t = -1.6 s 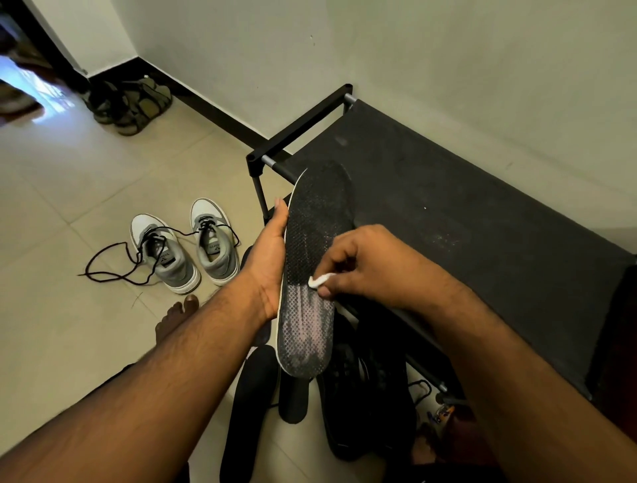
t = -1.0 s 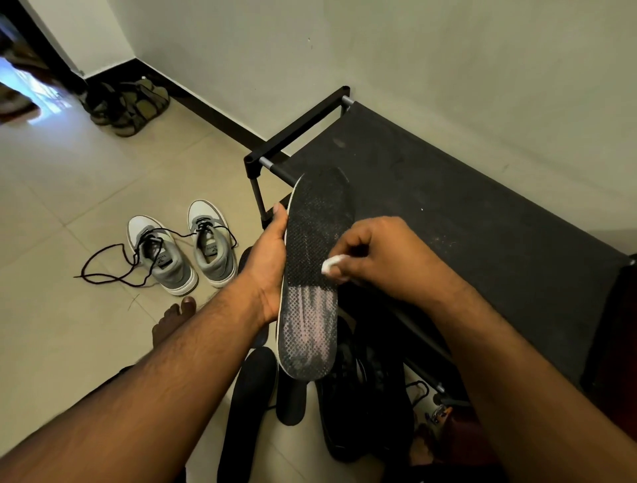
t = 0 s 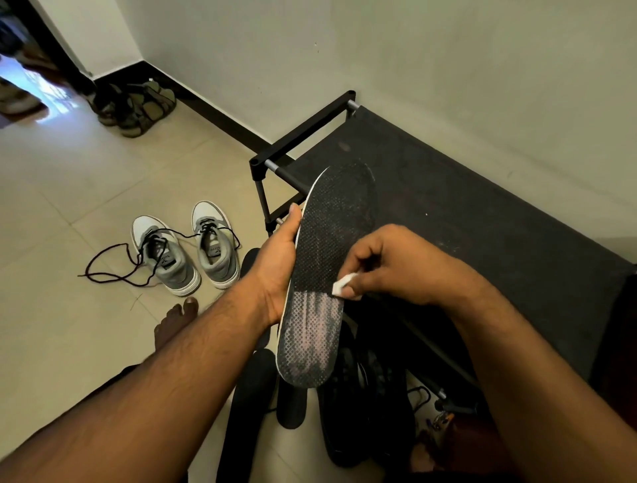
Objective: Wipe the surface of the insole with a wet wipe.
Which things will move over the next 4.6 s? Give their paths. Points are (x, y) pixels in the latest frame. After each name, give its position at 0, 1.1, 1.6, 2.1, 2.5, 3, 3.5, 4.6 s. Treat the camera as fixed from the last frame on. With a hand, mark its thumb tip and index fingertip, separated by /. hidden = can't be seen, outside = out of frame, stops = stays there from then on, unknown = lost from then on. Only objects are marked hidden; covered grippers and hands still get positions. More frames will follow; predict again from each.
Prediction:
black insole with white edge: (322, 274) (329, 252) (342, 250) (328, 235) (305, 223) (315, 225) (271, 204) (270, 189)
small white wet wipe: (342, 285) (310, 267) (333, 231) (329, 237) (290, 302) (325, 242) (302, 270) (332, 244)
left hand: (301, 202)/(346, 229) (317, 201)/(357, 228) (331, 214)/(363, 236) (312, 202)/(352, 220) (284, 189)/(330, 212) (297, 193)/(345, 218) (234, 181)/(289, 191) (237, 171)/(298, 183)
right hand: (340, 293)/(336, 285) (307, 276)/(301, 262) (330, 233)/(329, 225) (325, 245)/(324, 236) (288, 306)/(279, 296) (321, 244)/(320, 235) (296, 279)/(294, 269) (328, 243)/(323, 239)

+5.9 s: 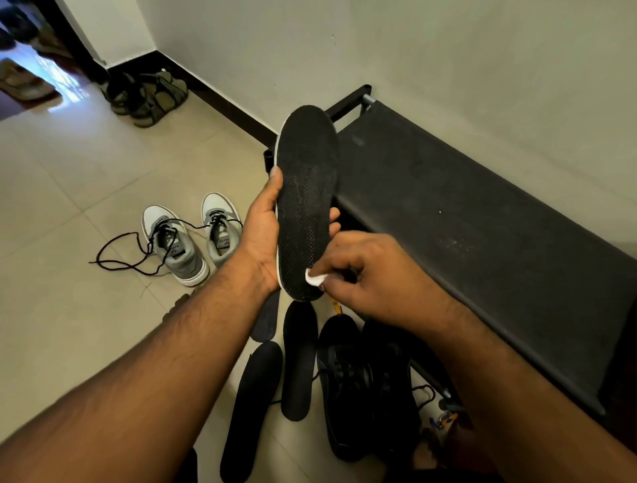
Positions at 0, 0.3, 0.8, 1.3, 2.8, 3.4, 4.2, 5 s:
black insole with white edge: (305, 203) (316, 210) (299, 195) (287, 188) (282, 185) (302, 193) (302, 187) (309, 189)
small white wet wipe: (316, 278) (327, 260) (322, 285) (342, 250) (308, 267) (308, 265) (337, 247) (345, 241)
left hand: (288, 169)/(336, 196) (303, 174)/(350, 204) (278, 164)/(328, 185) (260, 159)/(311, 176) (258, 158)/(308, 177) (276, 164)/(316, 184) (276, 165)/(342, 191) (284, 167)/(345, 192)
right hand: (318, 275)/(308, 270) (330, 257)/(321, 257) (320, 288)/(313, 284) (341, 252)/(336, 244) (302, 271)/(298, 266) (301, 266)/(300, 266) (328, 246)/(328, 250) (338, 235)/(336, 234)

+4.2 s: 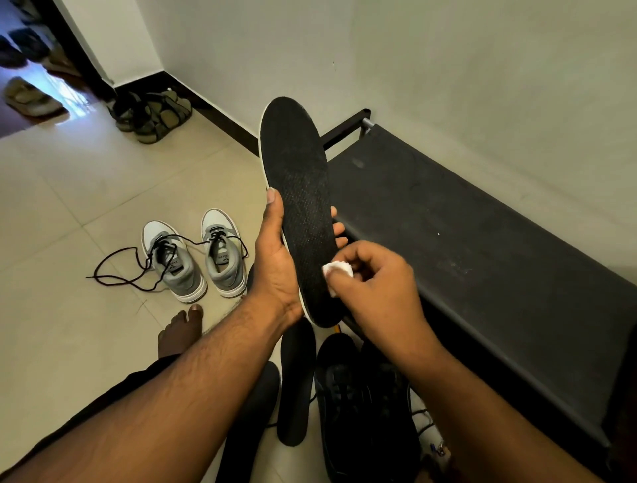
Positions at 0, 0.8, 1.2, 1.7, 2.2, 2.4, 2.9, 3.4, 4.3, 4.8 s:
black insole with white edge: (303, 211) (310, 213) (316, 215) (326, 219) (334, 219) (329, 224) (323, 236) (330, 237) (341, 250) (331, 236)
small white wet wipe: (337, 271) (345, 265) (338, 265) (346, 259) (344, 258) (363, 251) (349, 258) (345, 254) (370, 243) (377, 233)
left hand: (278, 189)/(342, 215) (286, 192)/(346, 216) (285, 193)/(349, 218) (304, 200)/(356, 226) (308, 214)/(357, 220) (304, 214)/(352, 222) (290, 202)/(357, 227) (301, 204)/(364, 228) (315, 214)/(373, 235) (301, 203)/(354, 225)
right hand: (328, 270)/(328, 273) (338, 259)/(336, 258) (331, 258)/(331, 258) (339, 254)/(339, 253) (334, 253)/(336, 254) (354, 244)/(353, 246) (339, 255)/(336, 254) (336, 250)/(336, 250) (364, 237)/(363, 237) (381, 222)/(378, 229)

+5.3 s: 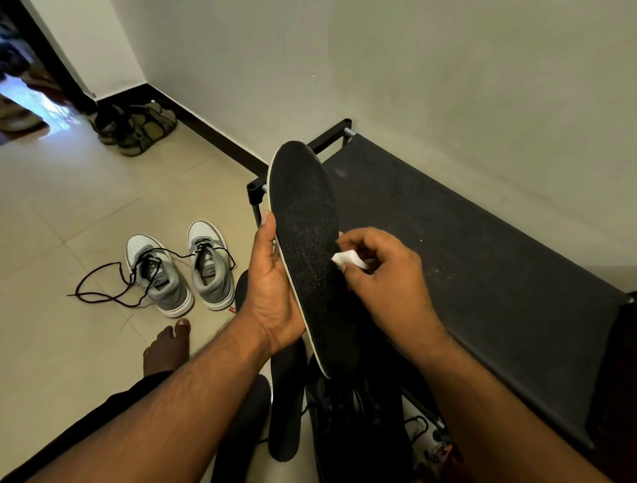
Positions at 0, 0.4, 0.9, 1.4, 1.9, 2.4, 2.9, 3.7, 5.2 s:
black insole with white edge: (312, 259) (312, 263) (307, 262) (296, 256) (304, 270) (315, 278) (322, 293) (321, 304) (329, 318)
small white wet wipe: (347, 259) (349, 262) (337, 272) (313, 288) (302, 284) (316, 272) (322, 270) (317, 271) (351, 255)
left hand: (276, 214)/(336, 226) (279, 218)/(331, 230) (274, 217)/(329, 227) (250, 209)/(331, 230) (265, 212)/(333, 231) (275, 226)/(333, 228) (282, 224)/(336, 238) (280, 228)/(340, 237) (292, 226)/(346, 251)
right hand: (346, 265)/(336, 243) (341, 262)/(336, 250) (332, 277)/(322, 268) (306, 291)/(297, 285) (291, 287)/(289, 279) (305, 273)/(310, 267) (310, 270)/(318, 263) (308, 272)/(312, 268) (342, 250)/(347, 248)

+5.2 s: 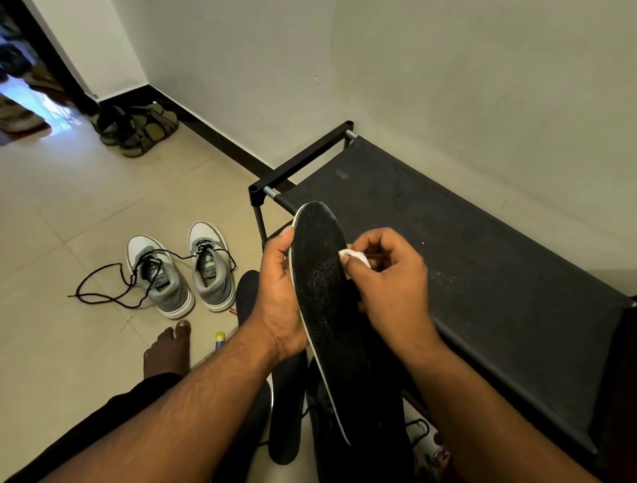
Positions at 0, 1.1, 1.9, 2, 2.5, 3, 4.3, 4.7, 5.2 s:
black insole with white edge: (331, 321) (333, 334) (329, 367) (323, 367) (318, 366) (312, 370) (311, 367) (317, 362) (319, 353)
small white wet wipe: (353, 258) (347, 267) (380, 259) (378, 260) (379, 268) (375, 270) (326, 287) (341, 272) (328, 278)
left hand: (295, 228)/(349, 254) (312, 233)/(357, 238) (323, 250)/(379, 280) (323, 250)/(374, 280) (328, 252)/(373, 292) (331, 251)/(370, 289) (332, 251)/(361, 294) (335, 248)/(367, 280) (326, 244)/(366, 283)
right hand: (344, 252)/(350, 251) (341, 266)/(347, 255) (373, 257)/(371, 254) (372, 259)/(369, 255) (372, 266)/(368, 264) (368, 266)/(365, 265) (318, 286)/(315, 281) (336, 270)/(336, 264) (322, 276)/(322, 269)

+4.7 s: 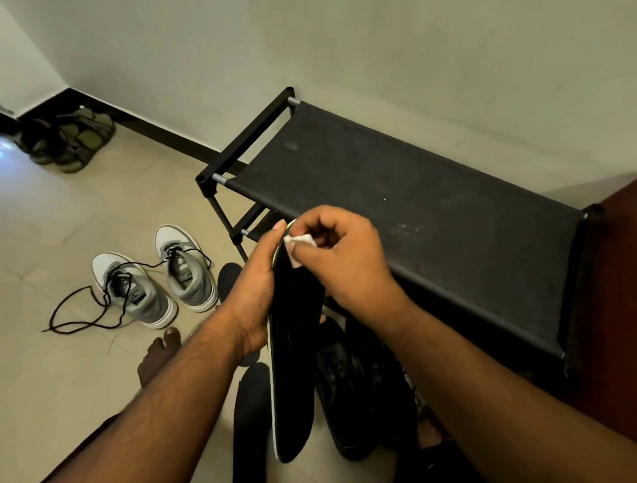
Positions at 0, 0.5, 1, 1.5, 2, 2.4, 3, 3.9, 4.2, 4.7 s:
black insole with white edge: (296, 338) (295, 329) (293, 321) (290, 318) (290, 314) (292, 306) (290, 300) (274, 286) (267, 280) (260, 271)
small white wet wipe: (299, 245) (287, 254) (278, 260) (271, 268) (267, 272) (296, 251) (275, 269) (297, 260) (286, 275) (289, 282)
left hand: (289, 221)/(331, 247) (280, 220)/(329, 250) (262, 214)/(313, 233) (255, 212)/(304, 231) (248, 211)/(295, 231) (248, 207)/(298, 210) (230, 198)/(288, 208) (206, 194)/(270, 199) (190, 197)/(258, 196) (165, 205)/(241, 204)
right hand: (294, 243)/(291, 238) (281, 253)/(278, 245) (271, 258)/(268, 252) (264, 266)/(259, 259) (258, 272)/(253, 264) (289, 249)/(286, 245) (267, 269)/(263, 264) (289, 264)/(284, 259) (275, 279)/(273, 272) (280, 284)/(276, 279)

